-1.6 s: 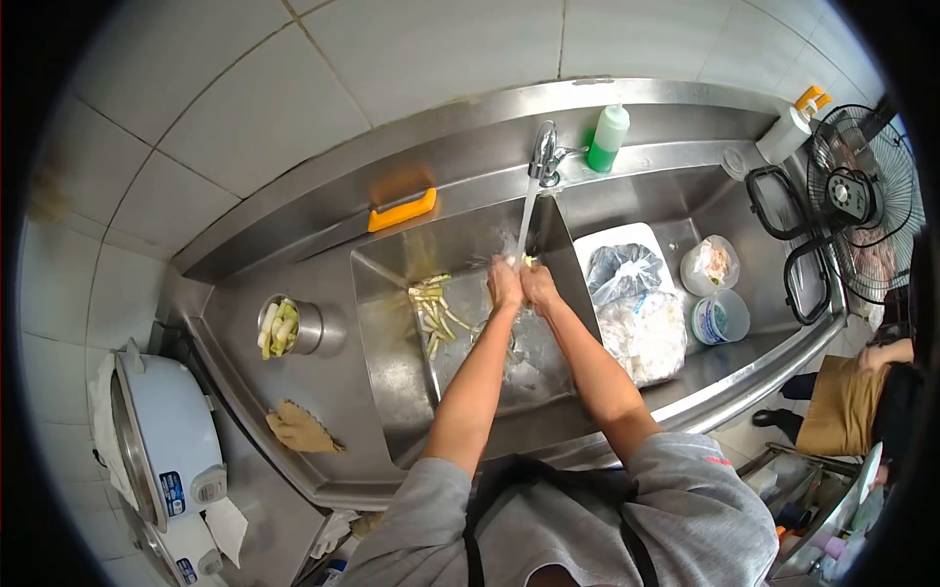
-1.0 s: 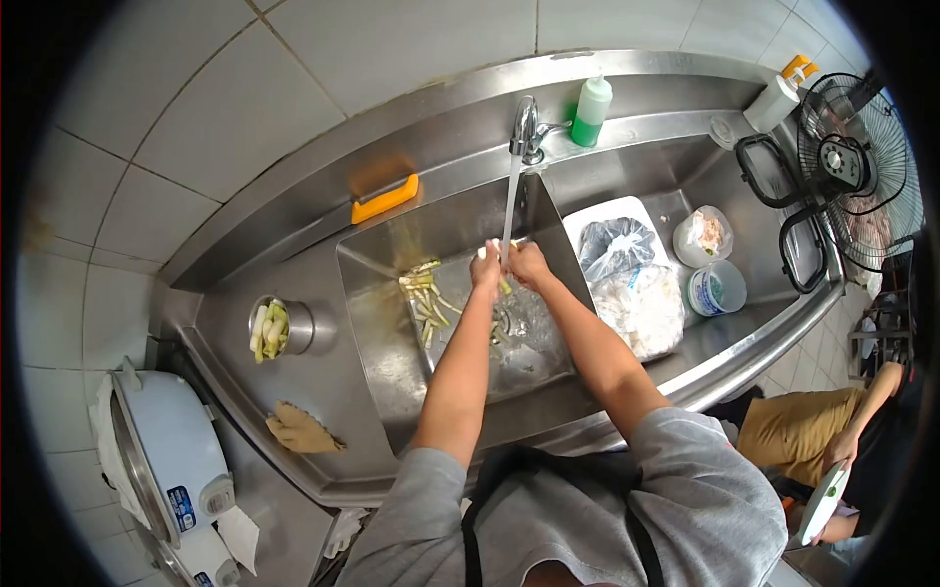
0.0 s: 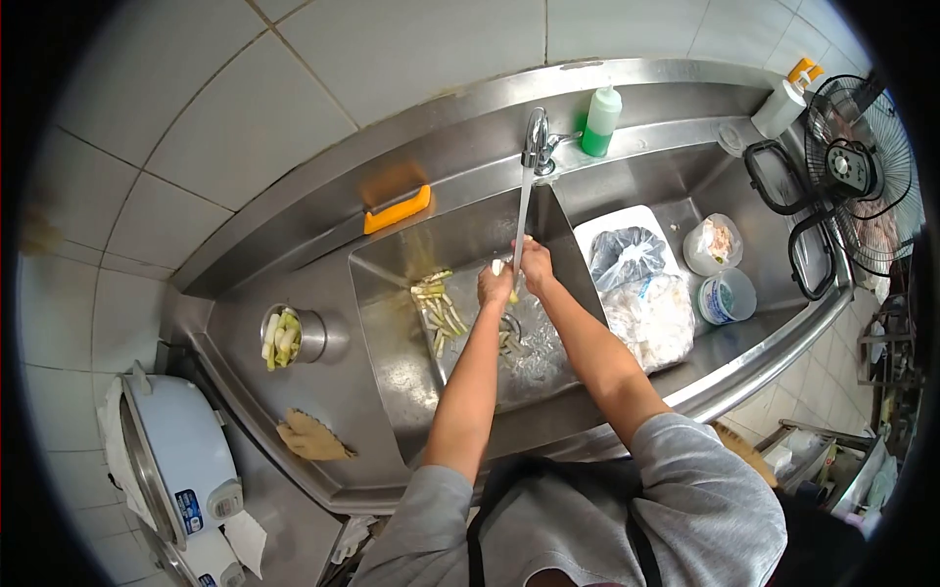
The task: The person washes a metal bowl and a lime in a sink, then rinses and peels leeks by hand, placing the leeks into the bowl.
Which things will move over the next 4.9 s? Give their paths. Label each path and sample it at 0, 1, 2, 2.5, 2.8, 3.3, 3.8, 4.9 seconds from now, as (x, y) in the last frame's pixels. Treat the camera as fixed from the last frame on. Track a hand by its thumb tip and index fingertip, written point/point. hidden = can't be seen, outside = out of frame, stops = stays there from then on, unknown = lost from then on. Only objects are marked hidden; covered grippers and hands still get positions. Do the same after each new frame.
bunch of leek pieces: (507, 277) (520, 266) (520, 273) (515, 261) (512, 268) (520, 256) (532, 241) (510, 257)
left hand: (509, 257)/(501, 265) (498, 247)/(511, 261) (504, 255)/(501, 248) (494, 241)/(498, 238) (493, 249)/(508, 250) (503, 251)/(501, 241) (510, 258)/(511, 249) (506, 258)/(508, 252)
right hand: (522, 233)/(512, 241) (515, 262)/(516, 271) (513, 259)/(517, 259) (520, 245)/(522, 254) (513, 240)/(516, 251) (511, 266)/(516, 261) (520, 247)/(523, 248) (512, 252)/(516, 250)

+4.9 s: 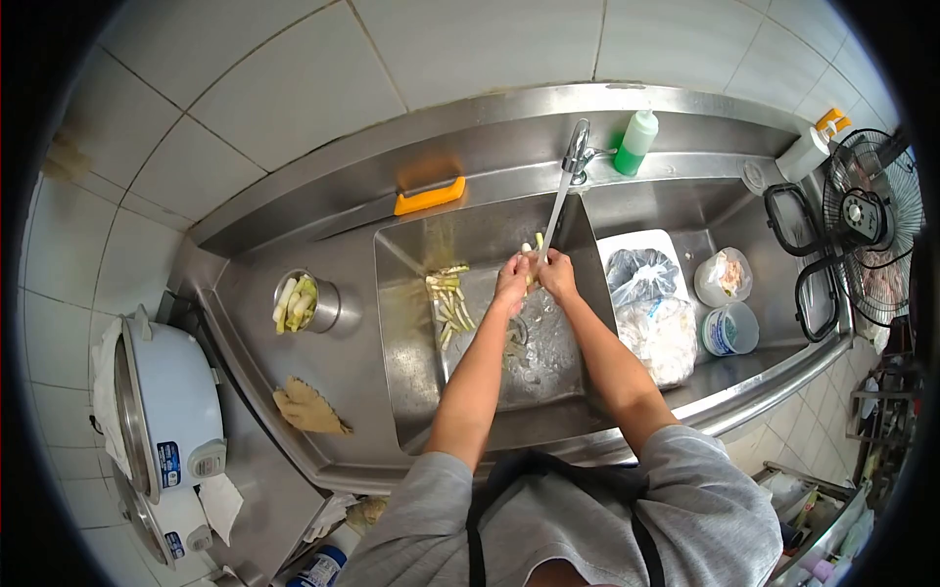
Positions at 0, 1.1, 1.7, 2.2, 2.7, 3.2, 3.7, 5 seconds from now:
bunch of leek pieces: (533, 258) (519, 279) (525, 268) (521, 273) (548, 304) (534, 292) (533, 293) (348, 297)
left hand: (529, 258)/(531, 253) (515, 267)/(526, 275) (517, 268)/(515, 275) (528, 251)/(527, 253) (559, 277)/(553, 269) (544, 266)/(542, 266) (538, 265)/(540, 266) (346, 274)/(336, 259)
right hand: (535, 254)/(539, 253) (546, 248)/(553, 249) (527, 246)/(526, 252) (525, 264)/(530, 278) (523, 230)/(514, 222) (567, 204)/(571, 198) (585, 163)/(598, 131) (529, 306)/(524, 291)

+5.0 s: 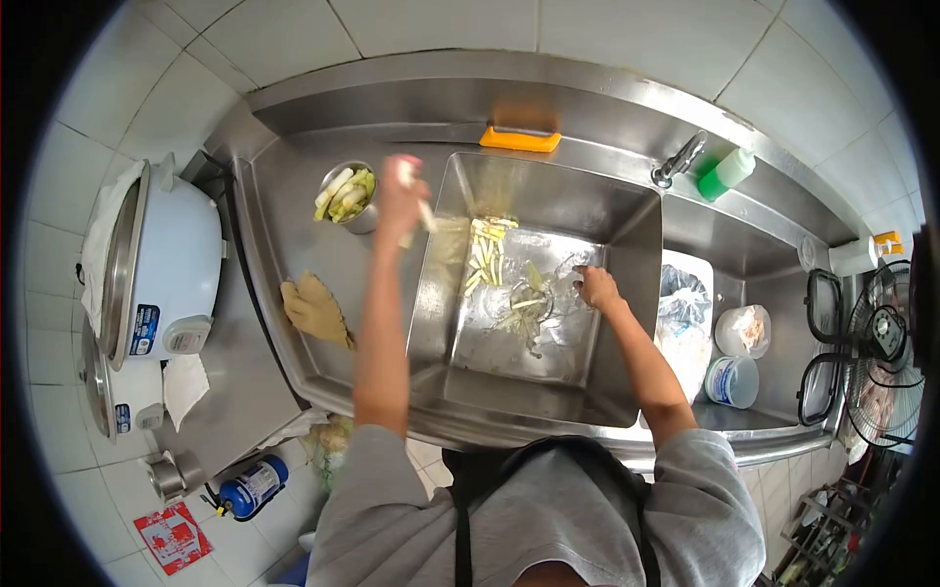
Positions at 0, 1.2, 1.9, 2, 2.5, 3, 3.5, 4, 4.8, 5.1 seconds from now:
bunch of leek pieces: (413, 204) (339, 190) stops
bunch of leek pieces: (488, 264) (488, 264) (484, 263) (483, 263) (537, 257) (607, 243) (613, 226) (627, 212) (624, 229) (586, 235)
left hand: (421, 179)/(416, 161) (499, 280)/(498, 272) (482, 281)/(473, 279) (475, 277)/(467, 280) (533, 242)/(536, 245) (611, 214)/(617, 217) (620, 213)/(617, 209) (620, 199)/(613, 206) (625, 207)/(636, 210) (569, 231)/(584, 234)
right hand: (577, 281)/(576, 266) (543, 290)/(544, 289) (486, 245)/(496, 242) (484, 246)/(493, 247) (554, 249)/(560, 253) (704, 140)/(703, 159) (627, 211)/(617, 222) (657, 204)/(644, 219) (633, 206)/(629, 210) (589, 231)/(588, 232)

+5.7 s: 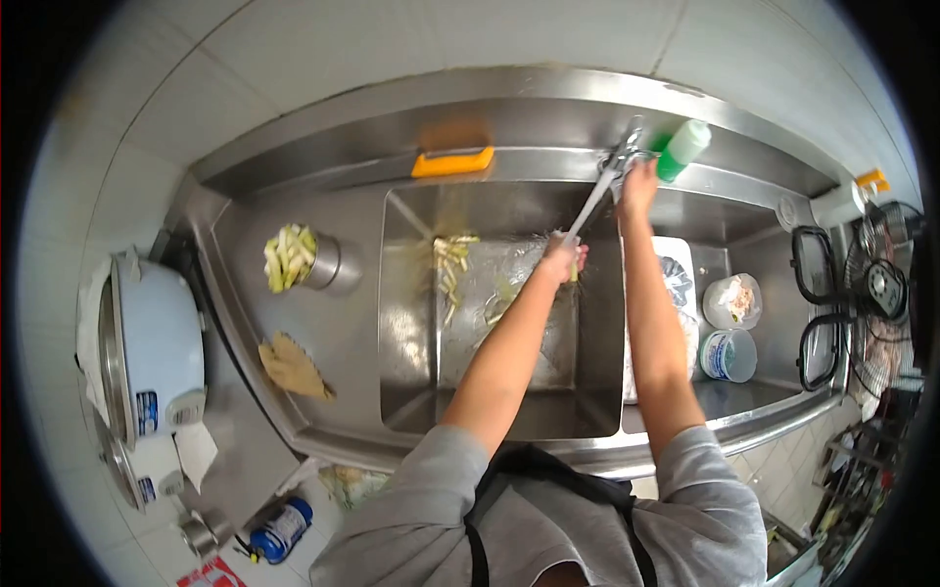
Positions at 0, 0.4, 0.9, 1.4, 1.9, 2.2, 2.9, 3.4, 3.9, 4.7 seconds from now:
bunch of leek pieces: (573, 264) (497, 249) (333, 302) (327, 328) stops
bunch of leek pieces: (448, 283) (448, 283) (448, 283) (444, 277) (498, 283) (542, 248) (561, 237) (550, 236) (549, 239) (542, 260)
left hand: (577, 230)/(575, 230) (512, 242)/(492, 241) (345, 292)/(335, 281) (346, 298)/(329, 281) (471, 272)/(462, 259) (531, 242)/(529, 240) (558, 214)/(554, 210) (547, 212)/(568, 221) (538, 224)/(536, 233) (515, 219)/(528, 245)
right hand: (637, 157)/(639, 151) (629, 152)/(639, 135) (499, 316)/(496, 308) (440, 285)/(451, 273) (494, 271)/(499, 270) (538, 264)/(533, 254) (645, 131)/(645, 148) (556, 223)/(562, 223) (545, 223)/(539, 242) (536, 256)/(540, 241)

